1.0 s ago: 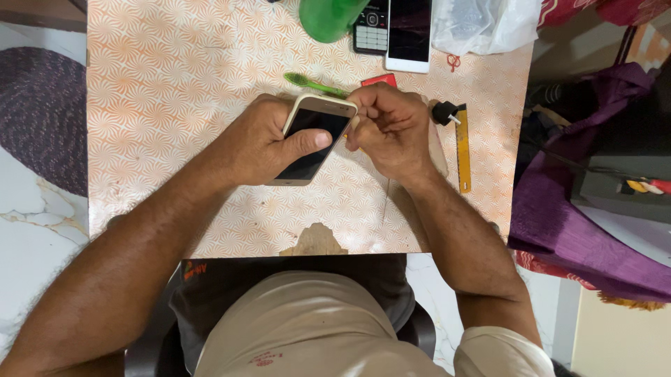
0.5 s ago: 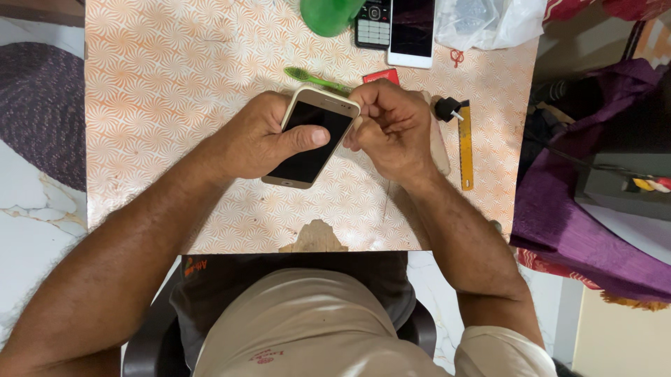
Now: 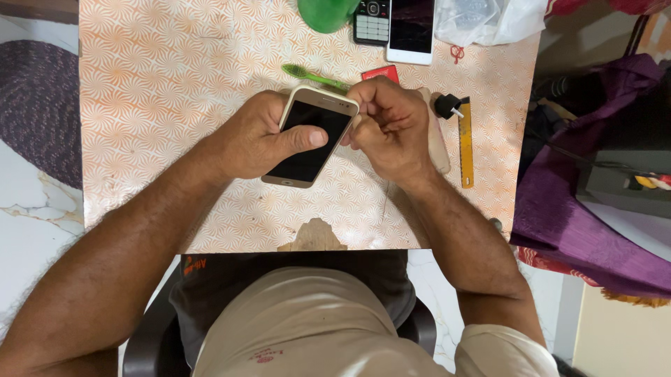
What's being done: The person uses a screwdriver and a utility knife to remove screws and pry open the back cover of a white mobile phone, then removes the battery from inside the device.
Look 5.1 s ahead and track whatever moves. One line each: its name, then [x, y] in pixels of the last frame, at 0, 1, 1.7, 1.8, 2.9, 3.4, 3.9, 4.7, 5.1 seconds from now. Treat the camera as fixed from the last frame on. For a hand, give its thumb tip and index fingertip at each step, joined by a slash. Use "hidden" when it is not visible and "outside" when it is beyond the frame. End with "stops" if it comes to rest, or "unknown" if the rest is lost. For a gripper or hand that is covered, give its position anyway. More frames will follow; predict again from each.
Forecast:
gold smartphone with black screen: [309, 137] [311, 137] [309, 130] [309, 131] [287, 102] [283, 96] [283, 95] [285, 98] [287, 100]
left hand: [324, 137]/[335, 132] [321, 133]/[338, 127] [318, 125]/[333, 123] [318, 126]/[334, 121] [286, 91]/[296, 114] [280, 89]/[292, 112] [279, 87]/[293, 106] [281, 85]/[294, 111] [284, 89]/[296, 110]
right hand: [361, 116]/[348, 113] [361, 112]/[346, 103] [347, 118]/[341, 111] [347, 120]/[340, 113] [327, 139]/[320, 132] [325, 140]/[319, 127] [320, 140]/[320, 125] [321, 146]/[316, 131] [321, 149]/[316, 133]

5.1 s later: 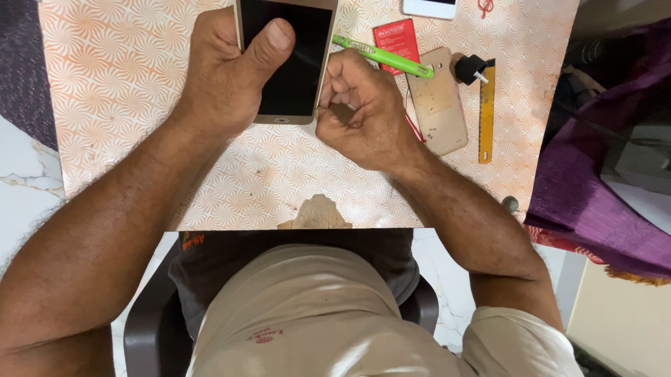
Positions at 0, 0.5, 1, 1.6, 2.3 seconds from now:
gold smartphone with black screen: [285, 48] [291, 51] [293, 56] [296, 58] [297, 61]
left hand: [281, 33]/[297, 62] [291, 32]/[301, 67] [301, 40]/[307, 69] [300, 54]/[304, 69] [300, 56]/[303, 69]
right hand: [326, 110]/[321, 92] [327, 112]/[323, 93] [327, 114]/[322, 98] [328, 116]/[309, 85] [331, 118]/[308, 86]

